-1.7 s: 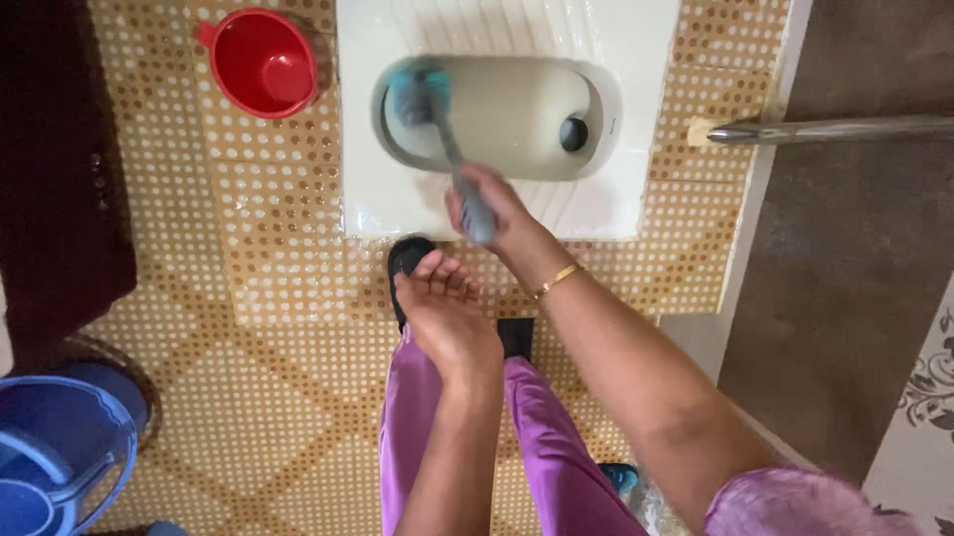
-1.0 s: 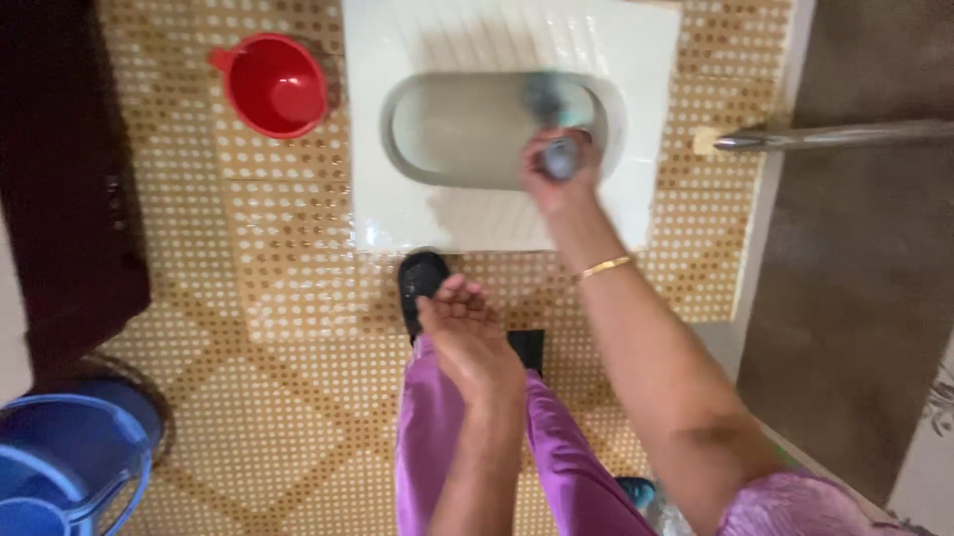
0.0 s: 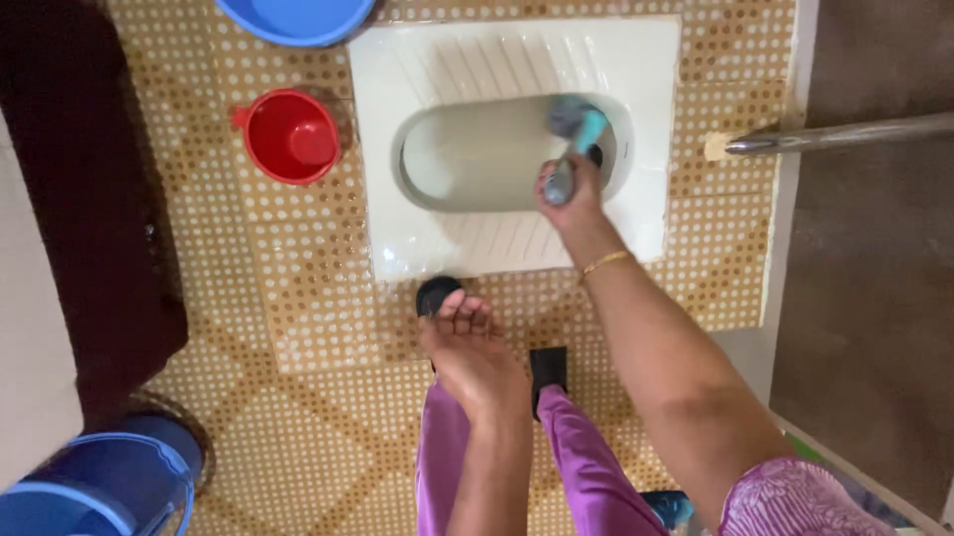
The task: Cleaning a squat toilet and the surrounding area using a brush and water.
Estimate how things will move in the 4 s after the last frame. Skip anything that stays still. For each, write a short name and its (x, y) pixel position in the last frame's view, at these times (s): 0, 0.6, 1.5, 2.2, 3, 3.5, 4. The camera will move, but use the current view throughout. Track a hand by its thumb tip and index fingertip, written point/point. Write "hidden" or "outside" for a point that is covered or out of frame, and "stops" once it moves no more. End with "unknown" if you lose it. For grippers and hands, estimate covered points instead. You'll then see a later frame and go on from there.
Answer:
grey toilet brush with teal bristles: (569, 143) (541, 173) (554, 149) (575, 148) (452, 201) (489, 217) (550, 207)
left hand: (420, 319)/(456, 299) (438, 308)/(475, 291) (433, 309)/(471, 291) (442, 305)/(481, 289) (456, 298)/(494, 283) (473, 290)/(509, 278) (475, 296)/(510, 284)
right hand: (556, 152)/(547, 162) (525, 203)/(523, 211) (553, 169)/(543, 168) (571, 152)/(560, 152) (463, 234)/(452, 231) (511, 258)/(512, 229) (588, 263)/(585, 224)

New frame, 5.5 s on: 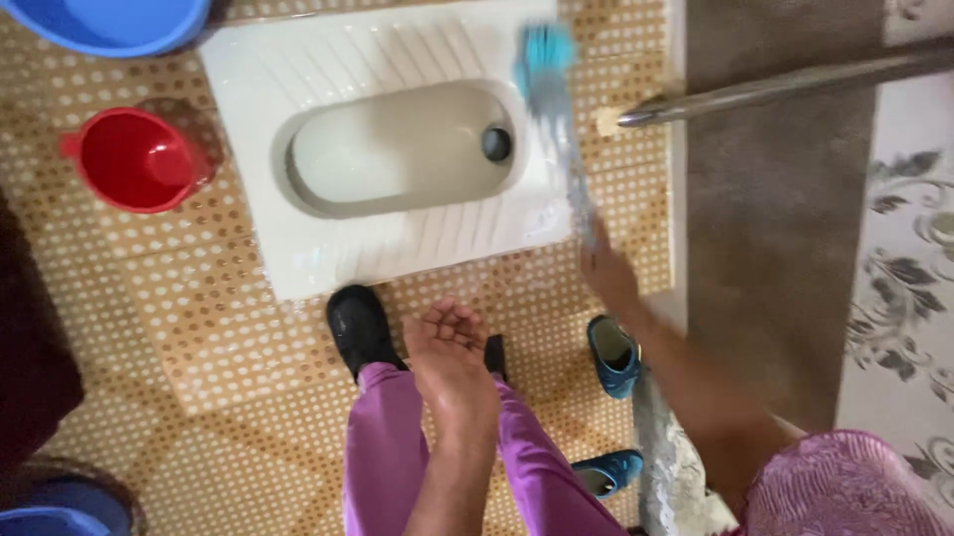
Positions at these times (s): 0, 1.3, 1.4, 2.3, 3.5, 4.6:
grey toilet brush with teal bristles: (566, 149) (462, 338) (468, 328) (331, 416) (416, 402) (569, 205)
left hand: (410, 318)/(450, 307) outside outside outside outside (489, 406)/(531, 416)
right hand: (583, 233)/(601, 199) (501, 433)/(518, 401) (492, 413)/(505, 381) (386, 493)/(391, 453) (464, 481)/(469, 446) (570, 280)/(583, 255)

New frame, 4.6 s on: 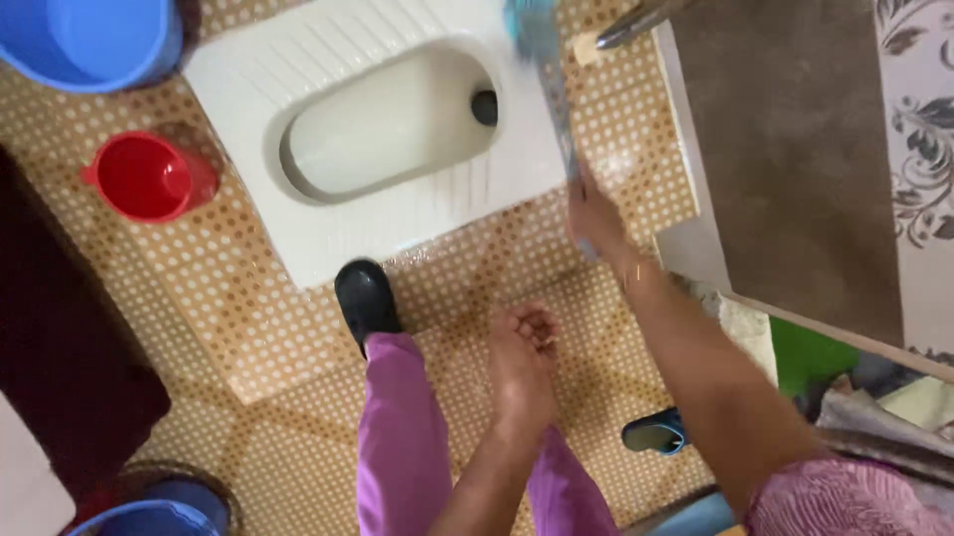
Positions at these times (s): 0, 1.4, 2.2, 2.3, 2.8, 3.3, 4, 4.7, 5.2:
grey toilet brush with teal bristles: (556, 112) (335, 158) (309, 71) (302, 61) (303, 101) (311, 124) (280, 138) (315, 152) (405, 84)
blue plastic basin: (86, 30) (86, 30) (86, 30) (86, 30) (62, 31) (92, 28) stops
left hand: (495, 311)/(540, 314) (408, 310)/(438, 294) (229, 94)/(210, 76) (209, 80)/(179, 39) (179, 86)/(150, 37) (357, 310)/(363, 301) (393, 320)/(402, 303) (384, 320)/(404, 296) (420, 297)/(444, 280)
right hand: (572, 190)/(583, 163) (417, 216)/(414, 184) (375, 168)/(379, 136) (373, 163)/(379, 131) (383, 204)/(386, 173) (373, 196)/(372, 183) (349, 198)/(355, 178) (380, 199)/(384, 173) (468, 164)/(473, 145)

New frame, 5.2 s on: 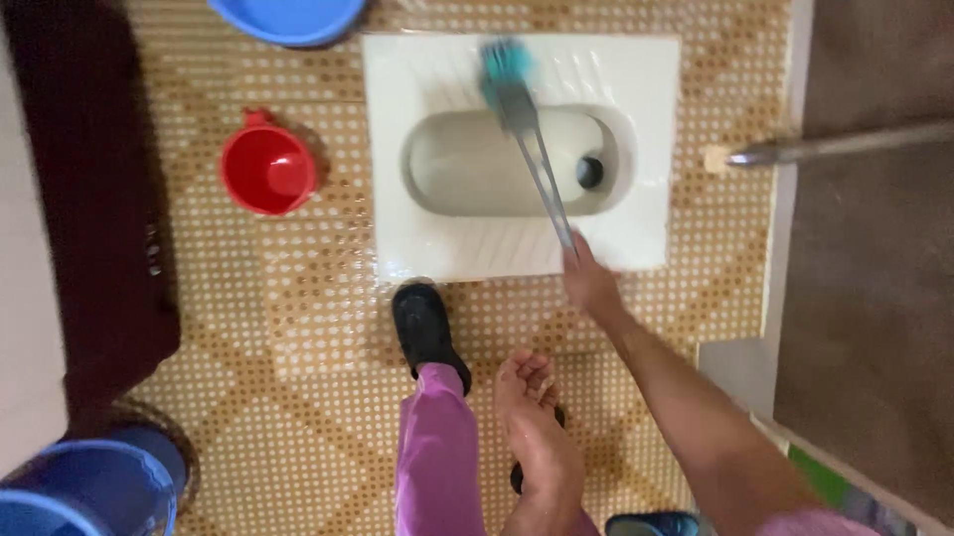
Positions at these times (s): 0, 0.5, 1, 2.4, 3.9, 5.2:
grey toilet brush with teal bristles: (534, 152) (568, 128) (647, 140) (719, 379) (760, 424) (604, 312)
left hand: (506, 373)/(531, 362) (532, 376)/(556, 370) (547, 376)/(575, 373) (526, 459)/(551, 467) outside outside
right hand: (566, 246)/(572, 227) (582, 234)/(588, 215) (631, 212)/(632, 203) (681, 446)/(675, 442) (733, 511)/(750, 490) (613, 386)/(612, 375)

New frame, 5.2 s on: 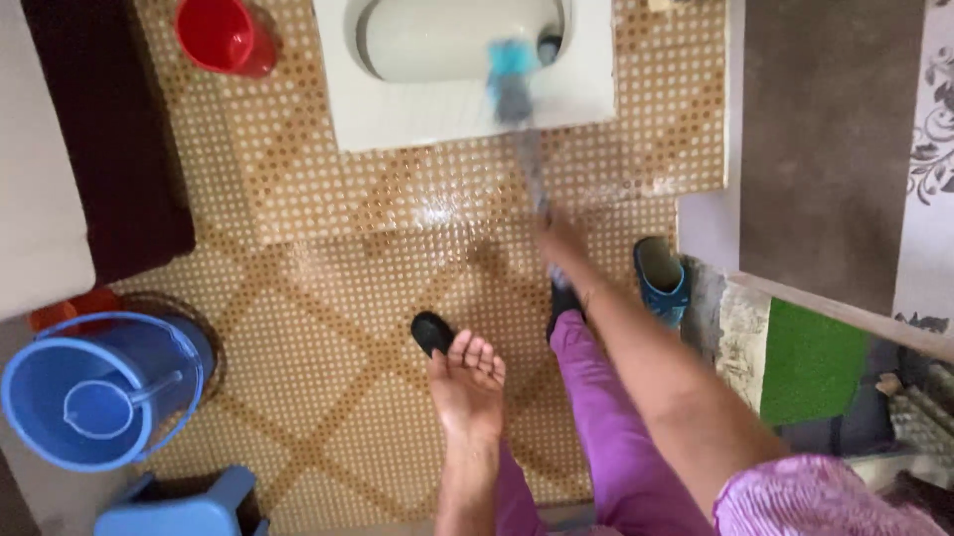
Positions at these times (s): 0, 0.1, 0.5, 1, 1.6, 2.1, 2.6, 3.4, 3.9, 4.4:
grey toilet brush with teal bristles: (529, 156) (475, 189) (397, 176) (537, 165) (555, 74) (445, 65) (393, 38) (419, 80) (509, 57) (540, 64)
left hand: (434, 352)/(467, 339) (428, 354)/(460, 341) (377, 366)/(408, 345) (397, 358)/(429, 346) (409, 291)/(442, 281) (430, 162)/(463, 152) (394, 129)/(421, 118) (390, 133)/(415, 125) (393, 119)/(419, 115) (394, 113)/(423, 104)
right hand: (540, 221)/(545, 219) (510, 255)/(516, 245) (449, 243)/(454, 221) (537, 220)/(558, 202) (594, 117)/(582, 90) (505, 97)/(484, 69) (410, 68)/(413, 69) (467, 134)/(465, 103) (549, 93)/(538, 70) (545, 102)/(551, 102)

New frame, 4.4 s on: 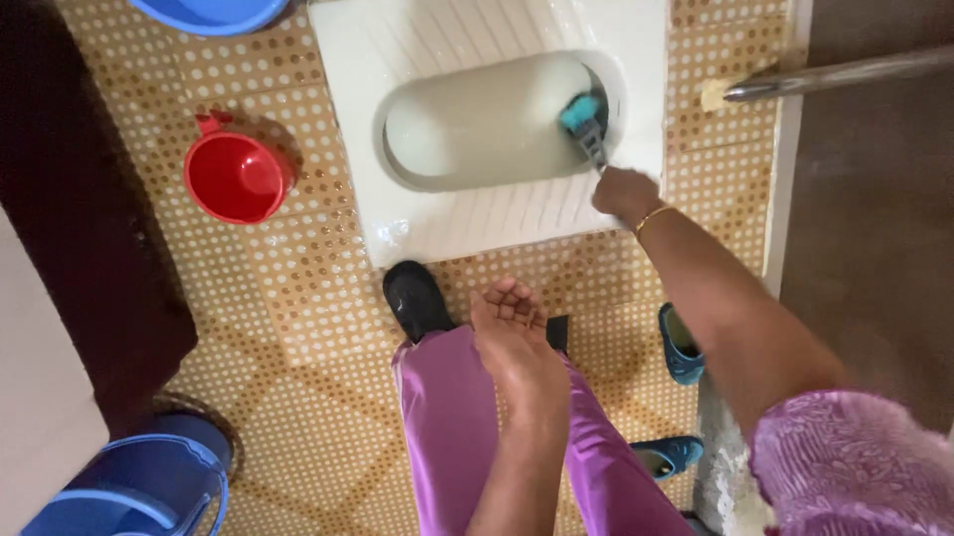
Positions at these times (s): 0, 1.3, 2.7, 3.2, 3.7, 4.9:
grey toilet brush with teal bristles: (593, 146) (529, 113) (548, 163) (543, 156) (522, 164) (347, 55)
left hand: (475, 297)/(508, 287) (466, 310)/(498, 299) (439, 353)/(475, 347) (441, 349)/(476, 332) (343, 246)/(372, 221) (205, 262)/(225, 200)
right hand: (599, 187)/(604, 185) (522, 123)/(509, 128) (551, 225)/(554, 204) (541, 189)/(541, 183) (533, 208)/(533, 180) (421, 132)/(422, 88)

